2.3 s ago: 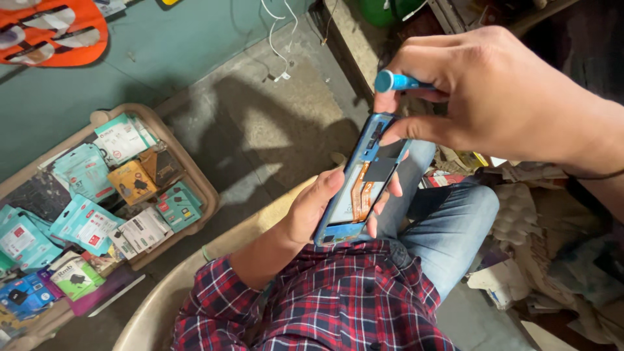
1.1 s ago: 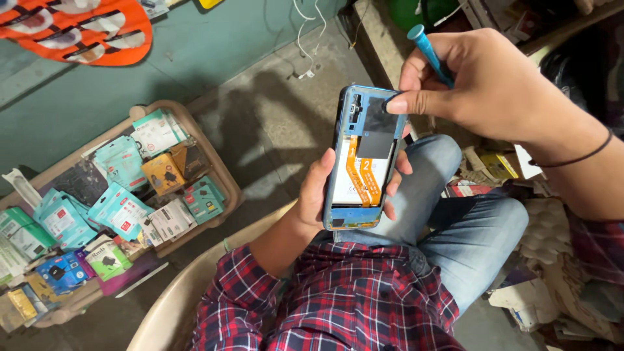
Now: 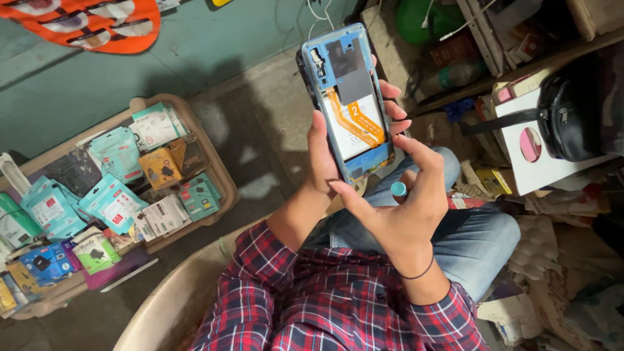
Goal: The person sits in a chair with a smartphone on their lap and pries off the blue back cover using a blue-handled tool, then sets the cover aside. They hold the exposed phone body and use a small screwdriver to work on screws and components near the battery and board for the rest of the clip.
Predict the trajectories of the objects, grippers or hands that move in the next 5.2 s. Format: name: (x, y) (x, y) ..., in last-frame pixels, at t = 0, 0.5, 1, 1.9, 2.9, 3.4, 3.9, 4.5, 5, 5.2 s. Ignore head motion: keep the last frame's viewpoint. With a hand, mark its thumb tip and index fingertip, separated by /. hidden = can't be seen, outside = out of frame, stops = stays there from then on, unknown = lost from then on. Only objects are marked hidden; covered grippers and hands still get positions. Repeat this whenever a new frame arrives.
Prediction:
opened smartphone body: (349, 109) (350, 112) (348, 109) (357, 114) (398, 102) (400, 103) (395, 110) (358, 151) stops
blue phone back cover: (349, 101) (355, 102) (400, 86) (474, 102) hidden hidden hidden hidden hidden hidden
small blue screwdriver: (400, 192) (421, 192) (448, 173) (489, 185) hidden hidden hidden (498, 216) (388, 197) (385, 194)
left hand: (310, 112)/(371, 69) (312, 113)/(371, 68) (315, 110)/(373, 67) (317, 107)/(389, 67) (368, 88)/(427, 60) (371, 89)/(428, 61) (358, 101)/(427, 72) (325, 143)/(390, 119) (323, 151)/(382, 130) (325, 152)/(380, 128)
right hand: (338, 178)/(403, 141) (355, 182)/(409, 149) (431, 173)/(422, 143) (516, 189)/(470, 148) unknown

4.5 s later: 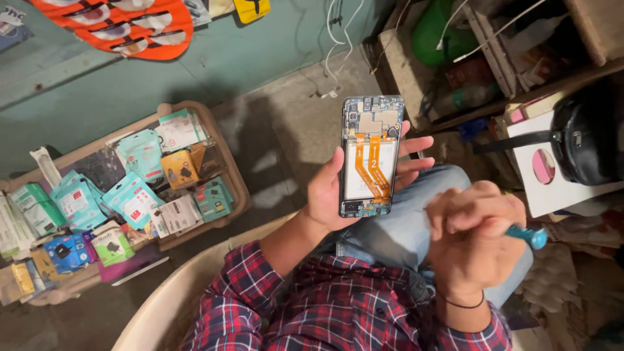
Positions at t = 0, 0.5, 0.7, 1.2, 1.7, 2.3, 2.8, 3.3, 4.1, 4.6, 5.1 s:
opened smartphone body: (370, 157) (368, 160) (368, 161) (375, 163) (381, 163) (384, 158) (375, 155) (373, 149) (372, 134) (384, 139) (388, 141)
small blue screwdriver: (517, 232) (398, 206) (395, 203) (393, 210) (392, 211) (391, 210) (489, 230) (476, 219) (462, 224) (447, 229) (449, 231)
left hand: (335, 145)/(404, 126) (333, 154)/(395, 138) (335, 156)/(393, 136) (337, 152)/(403, 139) (342, 152)/(406, 141) (344, 150)/(407, 138) (335, 138)/(407, 130) (331, 131)/(403, 124) (326, 120)/(404, 107) (330, 128)/(422, 115) (330, 128)/(426, 117)
right hand: (497, 218)/(461, 211) (385, 172)/(389, 150) (389, 171)/(388, 146) (397, 179)/(394, 147) (396, 177)/(391, 145) (399, 189)/(386, 152) (535, 219)/(471, 195) (465, 236)/(461, 201) (459, 236)/(450, 208) (380, 236)/(424, 209) (381, 235)/(424, 209)

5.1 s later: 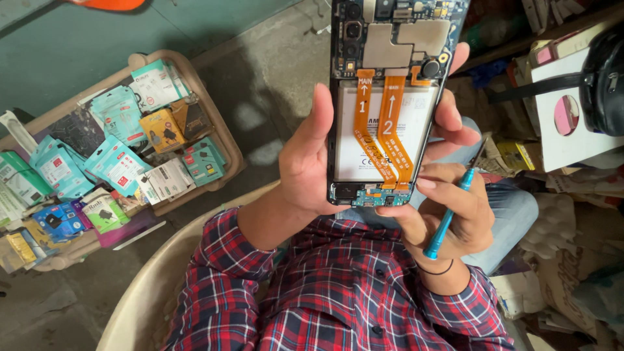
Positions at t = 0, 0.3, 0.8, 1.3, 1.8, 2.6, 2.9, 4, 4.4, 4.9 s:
opened smartphone body: (388, 100) (385, 101) (380, 110) (383, 111) (381, 111) (372, 117) (371, 118) (377, 119) (374, 114) (372, 113)
small blue screwdriver: (455, 202) (454, 202) (447, 215) (449, 218) (449, 214) (450, 230) (444, 237) (480, 241) (473, 260) (478, 252)
left hand: (312, 88)/(437, 67) (313, 83)/(436, 67) (302, 87)/(428, 84) (305, 91)/(431, 84) (304, 91)/(420, 87) (302, 98)/(414, 92) (301, 102)/(407, 89) (312, 95)/(424, 87) (311, 84)/(414, 86) (316, 79)/(407, 86)
right hand: (379, 206)/(428, 177) (380, 207)/(428, 177) (373, 216)/(422, 188) (375, 217)/(424, 191) (376, 214)/(424, 184) (373, 216)/(419, 205) (372, 216)/(402, 214) (449, 263)/(448, 237) (476, 267)/(460, 235) (430, 222)/(450, 214)

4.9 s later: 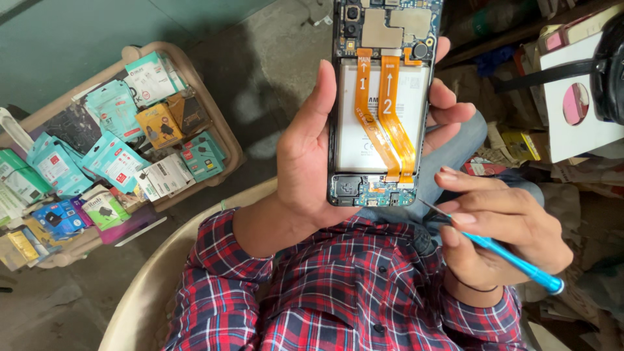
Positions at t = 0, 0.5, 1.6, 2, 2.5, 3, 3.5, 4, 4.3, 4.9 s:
opened smartphone body: (381, 99) (380, 99) hidden hidden hidden hidden (381, 104) (385, 111) stops
small blue screwdriver: (494, 248) (482, 247) (493, 230) (491, 228) (487, 221) (492, 224) (487, 223) (493, 234) (490, 245) (485, 253)
right hand: (443, 216)/(463, 208) (432, 203)/(446, 194) (435, 198)/(448, 188) (435, 195)/(445, 189) (432, 196)/(443, 188) (433, 198)/(447, 192) (432, 201)/(442, 194) (438, 209)/(452, 200) (437, 210)/(449, 200) (433, 210)/(447, 204)

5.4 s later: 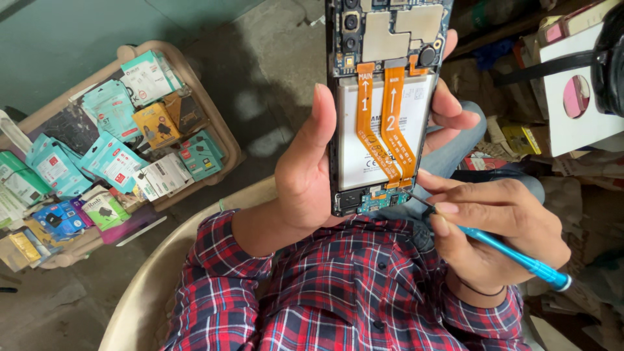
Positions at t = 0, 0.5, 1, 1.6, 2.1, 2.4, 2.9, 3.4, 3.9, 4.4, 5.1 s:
opened smartphone body: (383, 105) (381, 97) (390, 101) (377, 93) (379, 92) (382, 93) (384, 92) (384, 91) (383, 92) (377, 92) (344, 107)
small blue screwdriver: (492, 242) (463, 244) (482, 264) (468, 271) (457, 264) (459, 264) (461, 264) (461, 264) (469, 267) (463, 264) (490, 267)
left hand: (309, 87)/(419, 68) (311, 70)/(415, 70) (318, 71)/(427, 73) (297, 83)/(417, 60) (302, 87)/(420, 65) (300, 88)/(418, 63) (305, 86)/(415, 60) (306, 82)/(418, 62) (303, 86)/(419, 59) (302, 87)/(413, 62) (278, 82)/(394, 53)
right hand: (439, 207)/(454, 198) (406, 219)/(427, 222) (422, 229)/(435, 238) (441, 244)/(460, 235) (430, 233)/(451, 226) (431, 231)/(451, 227) (434, 226)/(457, 226) (434, 226)/(458, 226) (441, 232)/(460, 230) (431, 224)/(453, 223) outside

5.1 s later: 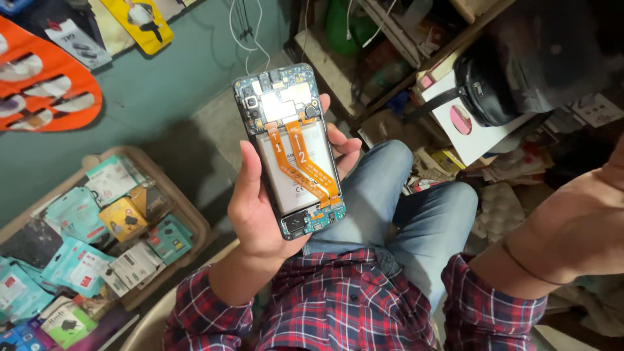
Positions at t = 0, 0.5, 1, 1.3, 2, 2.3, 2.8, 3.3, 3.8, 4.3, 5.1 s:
opened smartphone body: (291, 151) (319, 151) (326, 152) (328, 152) (322, 155) (326, 158) (328, 162) stops
small blue screwdriver: (440, 248) (455, 246) (430, 266) (440, 262) (419, 272) (411, 272) (410, 281) stops
left hand: (235, 142)/(317, 107) (262, 138)/(345, 118) (270, 143)/(351, 123) (273, 145)/(354, 123) (268, 147)/(346, 126) (269, 153)/(352, 130) (267, 163)/(359, 131) (270, 169)/(364, 129) (269, 171)/(360, 133) stops
right hand: (603, 145)/(593, 138) (443, 252)/(440, 226) (408, 263)/(405, 241) (411, 257)/(410, 236) (387, 253)/(400, 245) (382, 256)/(394, 247) (381, 264)/(393, 252) (380, 265)/(396, 251) (381, 267)/(394, 255) (383, 267)/(395, 255) (378, 263)/(392, 252)

